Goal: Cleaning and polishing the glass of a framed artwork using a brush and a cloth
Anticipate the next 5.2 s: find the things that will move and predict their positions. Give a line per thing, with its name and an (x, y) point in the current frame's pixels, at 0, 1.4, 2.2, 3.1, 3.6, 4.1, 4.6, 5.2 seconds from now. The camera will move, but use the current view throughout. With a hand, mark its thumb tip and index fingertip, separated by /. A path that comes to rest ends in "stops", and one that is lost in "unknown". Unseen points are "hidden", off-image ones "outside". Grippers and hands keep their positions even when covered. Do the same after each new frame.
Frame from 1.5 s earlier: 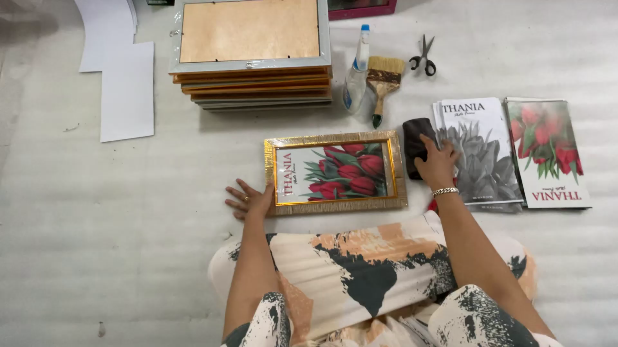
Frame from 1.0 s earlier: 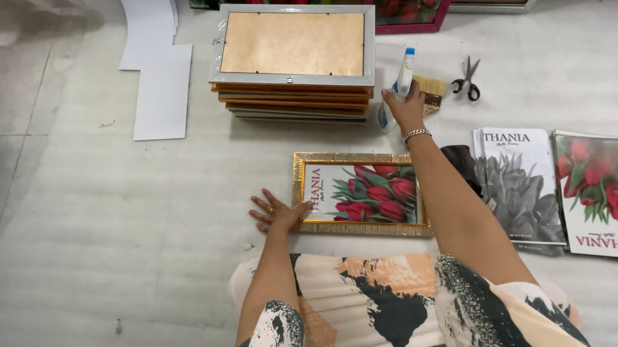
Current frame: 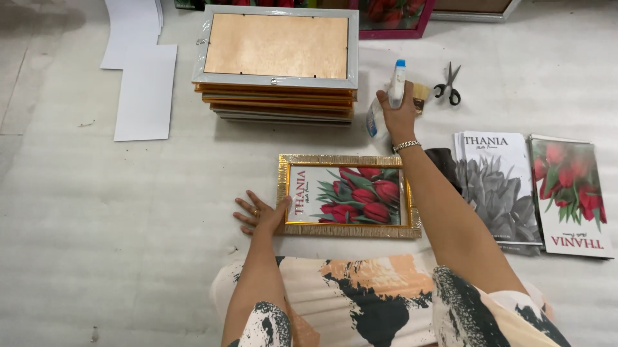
wide wooden paintbrush: (420, 97) (440, 176) (436, 145) (356, 198) (337, 199) (318, 206) (312, 147) (310, 176)
left hand: (289, 196)/(248, 192) (300, 203)/(249, 191) (300, 205)/(249, 191) (301, 208)/(248, 191) (280, 188)/(249, 191) (269, 189)/(250, 193) (296, 200)/(248, 191) (261, 189)/(259, 192)
right hand: (376, 88)/(399, 79) (457, 172)/(471, 151) (421, 149)/(427, 136) (351, 197)/(344, 185) (334, 201)/(327, 193) (314, 209)/(308, 201) (302, 152)/(301, 139) (303, 176)/(300, 167)

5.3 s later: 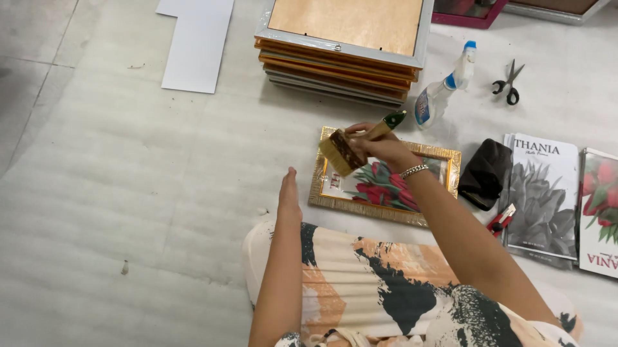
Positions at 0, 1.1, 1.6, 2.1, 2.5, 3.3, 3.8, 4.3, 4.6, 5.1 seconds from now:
wide wooden paintbrush: (355, 145) (354, 132) (488, 170) (336, 151) (437, 188) (331, 167) (455, 222) (346, 219) (350, 215) (456, 218)
left hand: (291, 166)/(293, 170) (332, 183)/(312, 155) (326, 181)/(320, 167) (344, 215)/(338, 196) (348, 222)/(338, 196) (350, 224)/(338, 200) (319, 191)/(321, 190) (292, 175)/(303, 178) (303, 175)/(307, 178) (333, 193)/(312, 164)
right hand: (349, 147)/(345, 136) (346, 128)/(351, 118) (479, 165)/(492, 161) (326, 151)/(329, 139) (432, 187)/(439, 176) (326, 169)/(329, 156) (449, 219)/(455, 208) (343, 233)/(340, 213) (347, 216)/(346, 203) (464, 219)/(452, 203)

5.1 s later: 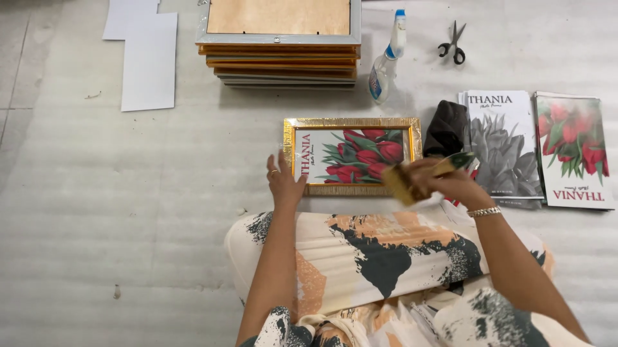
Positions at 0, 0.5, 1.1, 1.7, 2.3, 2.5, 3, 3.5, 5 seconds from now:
wide wooden paintbrush: (420, 176) (388, 154) (356, 171) (341, 147) (329, 126) (393, 126) (432, 120) (432, 116) (317, 133)
left hand: (305, 177)/(280, 154) (296, 168)/(273, 156) (309, 176)/(307, 174) (306, 178)/(307, 171) (306, 179)/(308, 171) (306, 179)/(308, 171) (305, 179)/(308, 172) (306, 179)/(309, 172) (271, 161)/(271, 157)
right hand: (426, 176)/(414, 164) (400, 143)/(387, 139) (354, 170)/(345, 161) (339, 147)/(332, 137) (332, 135)/(323, 121) (397, 136)/(395, 123) (423, 128)/(433, 121) (421, 125)/(427, 121) (308, 129)/(313, 124)

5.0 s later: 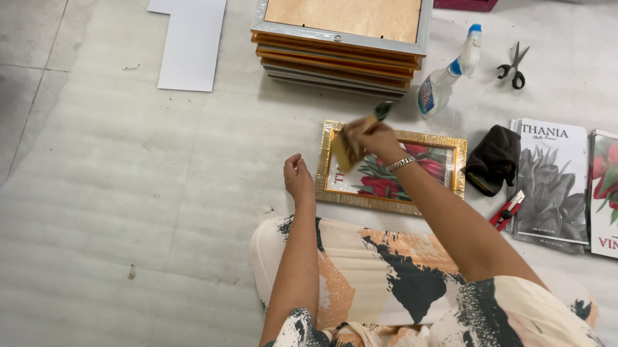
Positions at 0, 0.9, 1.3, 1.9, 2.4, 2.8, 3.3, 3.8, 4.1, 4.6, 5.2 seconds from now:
wide wooden paintbrush: (356, 140) (443, 147) (408, 146) (398, 162) (401, 169) (339, 161) (480, 195) (341, 192) (448, 194) (484, 102) (480, 80)
left hand: (302, 161)/(302, 156) (324, 173)/(316, 159) (330, 179)/(334, 172) (336, 196)/(341, 188) (340, 201)/(344, 190) (339, 205)/(341, 191) (328, 189)/(335, 183) (306, 179)/(310, 168) (311, 180)/(311, 167) (313, 172)/(310, 159) (316, 172)/(306, 159)
right hand: (348, 135)/(352, 130) (435, 142)/(446, 134) (401, 146)/(406, 136) (389, 161)/(398, 151) (394, 172)/(396, 160) (333, 160)/(337, 147) (463, 193)/(474, 189) (340, 197)/(338, 182) (446, 198)/(443, 180) (469, 117)/(468, 110) (478, 108)/(467, 91)

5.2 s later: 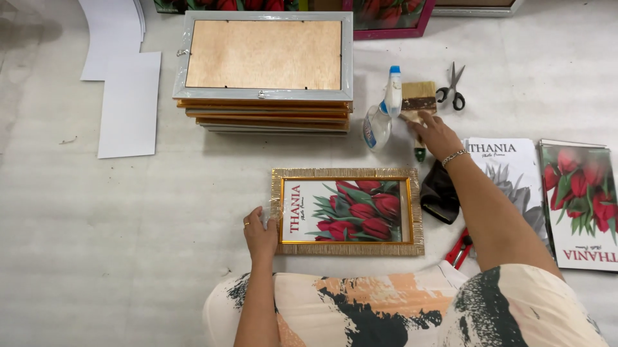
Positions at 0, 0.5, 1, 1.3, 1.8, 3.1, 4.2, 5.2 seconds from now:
clear spray bottle with blue nozzle: (381, 116) (394, 126) (445, 251) (426, 249) (398, 233) (376, 99) stops
dark cleaning cloth: (439, 194) (439, 194) (439, 194) (439, 194) (439, 194) (439, 194) (367, 225) (391, 230)
left hand: (273, 222)/(262, 209) (278, 225)/(270, 212) (296, 237)/(298, 222) (302, 236)/(301, 229) (302, 238)/(300, 229) (289, 233)/(265, 219) (288, 239)/(277, 224) (293, 243)/(297, 228)
right hand: (425, 133)/(410, 118) (385, 112)/(409, 96) (409, 224)/(420, 223) (384, 229)/(401, 213) (360, 208)/(376, 186) (413, 224)/(420, 220) (366, 221)/(362, 198) (386, 232)/(378, 212)

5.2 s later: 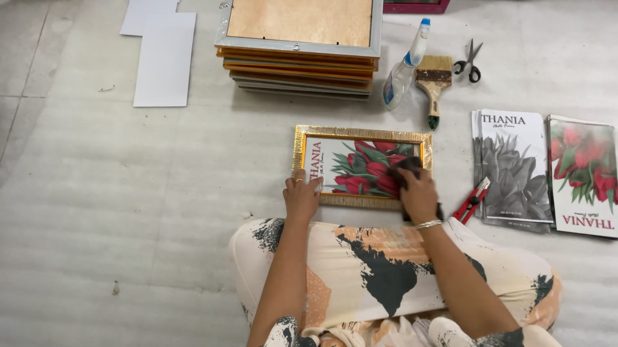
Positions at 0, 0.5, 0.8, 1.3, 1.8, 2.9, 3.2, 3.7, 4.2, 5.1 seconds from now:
dark cleaning cloth: (411, 183) (386, 189) (406, 183) (322, 165) (382, 161) (352, 157) (317, 163) (393, 179) (330, 174) (311, 168)
left hand: (317, 195)/(321, 182) (318, 200)/(322, 185) (323, 207)/(321, 187) (325, 208)/(321, 187) (325, 207)/(320, 176) (327, 209)/(319, 185) (327, 210)/(318, 188) (329, 212)/(321, 189) (330, 213)/(322, 192) (329, 214)/(322, 199)
right hand: (404, 190)/(398, 171) (391, 199)/(379, 191) (397, 191)/(394, 175) (328, 174)/(317, 162) (378, 164)/(376, 145) (345, 162)/(349, 142) (327, 175)/(313, 163) (391, 188)/(389, 168) (341, 184)/(326, 174) (319, 180)/(307, 166)

